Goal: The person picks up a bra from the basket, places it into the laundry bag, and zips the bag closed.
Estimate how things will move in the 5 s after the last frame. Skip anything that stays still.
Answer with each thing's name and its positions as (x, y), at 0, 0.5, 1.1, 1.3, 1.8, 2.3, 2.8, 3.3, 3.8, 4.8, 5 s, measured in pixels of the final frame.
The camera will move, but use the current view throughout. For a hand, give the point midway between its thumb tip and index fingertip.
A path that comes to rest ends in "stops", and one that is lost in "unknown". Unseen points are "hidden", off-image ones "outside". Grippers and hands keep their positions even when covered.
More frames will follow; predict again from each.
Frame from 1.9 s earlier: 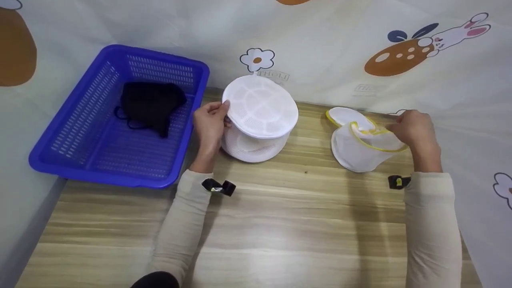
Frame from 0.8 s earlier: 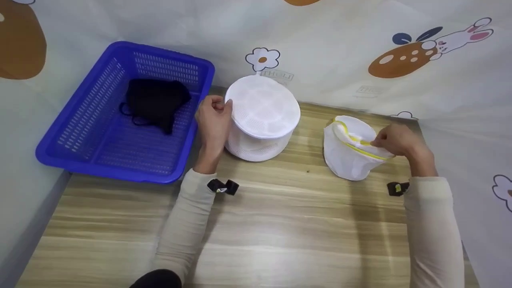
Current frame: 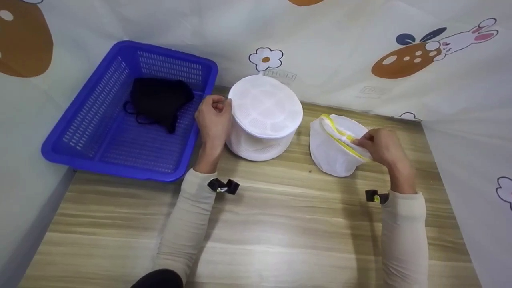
black bra: (161, 101) (161, 101) (161, 101) (161, 101) (161, 101) (163, 101) (168, 98) (174, 94) (176, 93) (174, 88) (169, 81)
left hand: (223, 103) (223, 102) (213, 103) (193, 100) (133, 84) (128, 101) (128, 95) (142, 88) (150, 90) (146, 81) (141, 74)
right hand: (354, 146) (356, 137) (360, 126) (361, 126) (357, 128) (356, 130) (356, 130) (354, 131) (355, 131) (351, 132) (350, 132)

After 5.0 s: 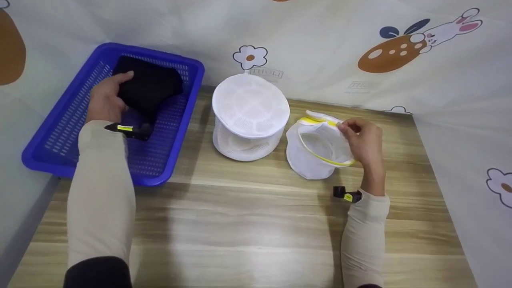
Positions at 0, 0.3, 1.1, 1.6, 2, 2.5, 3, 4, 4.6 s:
black bra: (149, 84) (159, 78) (195, 58) (233, 65) (267, 75) (301, 86) (324, 108) (336, 139) (331, 145)
white mesh laundry bag with yellow zipper: (319, 146) (319, 147) (320, 148) (318, 149) (317, 149) (316, 150) stops

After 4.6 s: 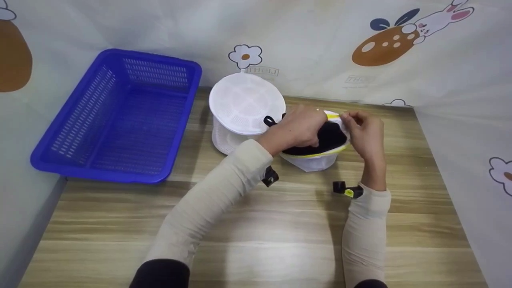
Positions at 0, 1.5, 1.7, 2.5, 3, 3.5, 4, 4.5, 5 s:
black bra: (325, 138) (321, 143) (323, 142) (311, 142) stops
left hand: (314, 139) (311, 137) (312, 134) (286, 147) (291, 136) (292, 137) (293, 139) stops
right hand: (340, 118) (334, 118) (336, 118) (342, 119) (344, 121) (350, 123) (342, 129) (338, 130) (350, 120)

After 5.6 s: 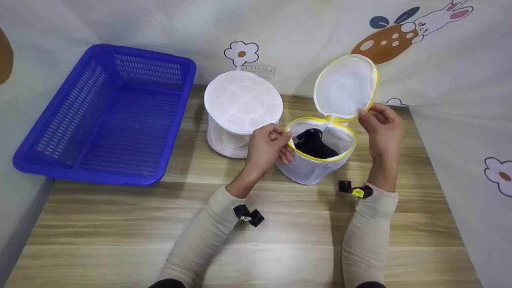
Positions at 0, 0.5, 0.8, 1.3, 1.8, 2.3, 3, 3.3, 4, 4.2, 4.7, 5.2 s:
white mesh laundry bag with yellow zipper: (318, 147) (317, 145) (315, 145) (314, 146) (316, 145) (314, 147) (313, 147) (312, 147) (310, 153) stops
left hand: (288, 139) (286, 137) (284, 134) (282, 134) (282, 132) (283, 135) (282, 140) (280, 141) (308, 116) (309, 115) (305, 122) (311, 119)
right hand: (360, 110) (357, 110) (356, 113) (356, 115) (352, 126) (354, 114) (320, 128) (317, 128) (312, 130) stops

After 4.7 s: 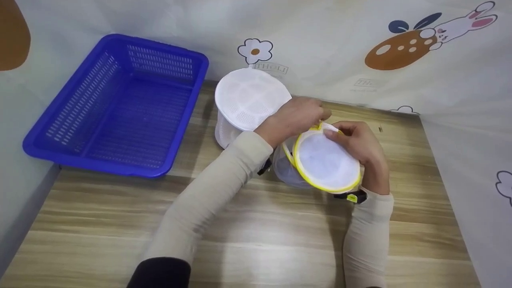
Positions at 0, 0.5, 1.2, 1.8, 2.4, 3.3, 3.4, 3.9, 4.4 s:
left hand: (315, 124) (322, 121) (307, 128) (303, 130) (301, 132) (298, 133) stops

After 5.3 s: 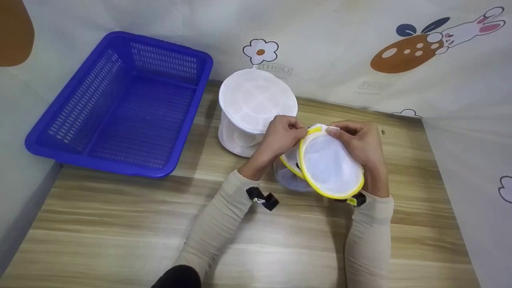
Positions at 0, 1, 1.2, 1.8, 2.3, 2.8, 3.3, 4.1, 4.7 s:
right hand: (326, 130) (329, 129) (329, 128) (331, 127) (331, 127) (330, 126) (311, 129) stops

